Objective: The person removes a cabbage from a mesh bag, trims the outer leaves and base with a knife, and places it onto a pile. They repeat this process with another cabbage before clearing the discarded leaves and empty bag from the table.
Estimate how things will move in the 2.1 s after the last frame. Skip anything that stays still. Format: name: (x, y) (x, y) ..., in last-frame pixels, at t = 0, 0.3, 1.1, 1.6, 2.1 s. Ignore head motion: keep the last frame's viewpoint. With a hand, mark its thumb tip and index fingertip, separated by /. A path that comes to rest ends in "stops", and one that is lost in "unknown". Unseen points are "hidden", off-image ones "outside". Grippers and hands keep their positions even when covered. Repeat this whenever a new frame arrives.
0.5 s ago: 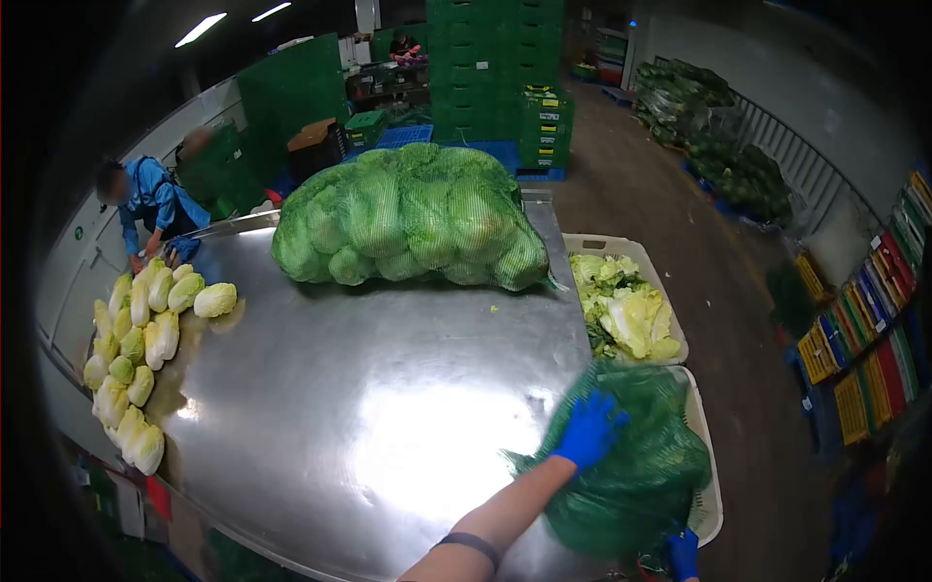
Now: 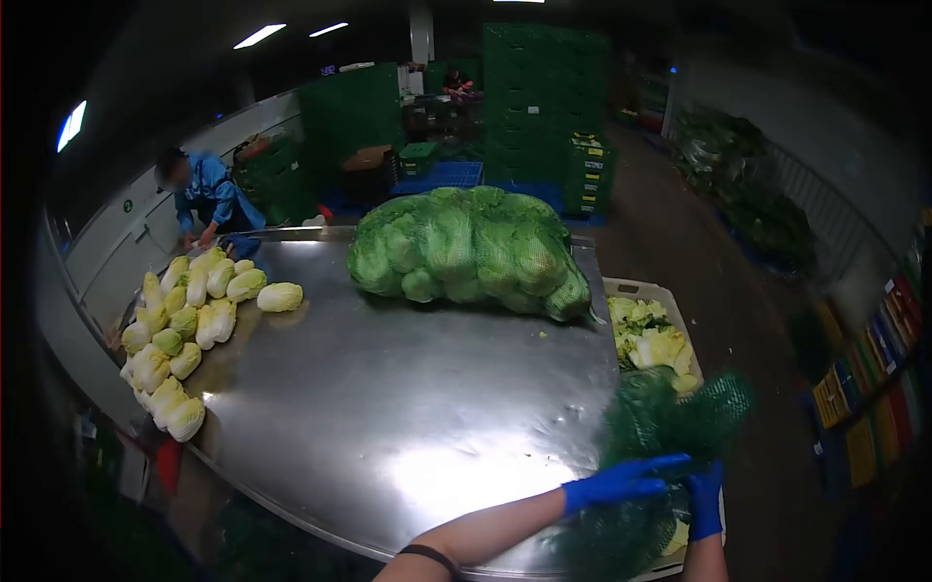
empty green mesh bag: (648, 458) (515, 429) hidden hidden hidden
knife with wooden handle: hidden hidden (475, 456) (576, 364) (601, 270)
left hand: (662, 485)/(681, 457) (496, 499)/(468, 423) (190, 567)/(178, 568) (298, 339)/(282, 320) (416, 247)/(407, 226)
right hand: (684, 469)/(695, 447) (518, 452)/(529, 423) (459, 485)/(456, 472) (555, 373)/(559, 367) (590, 277)/(596, 270)

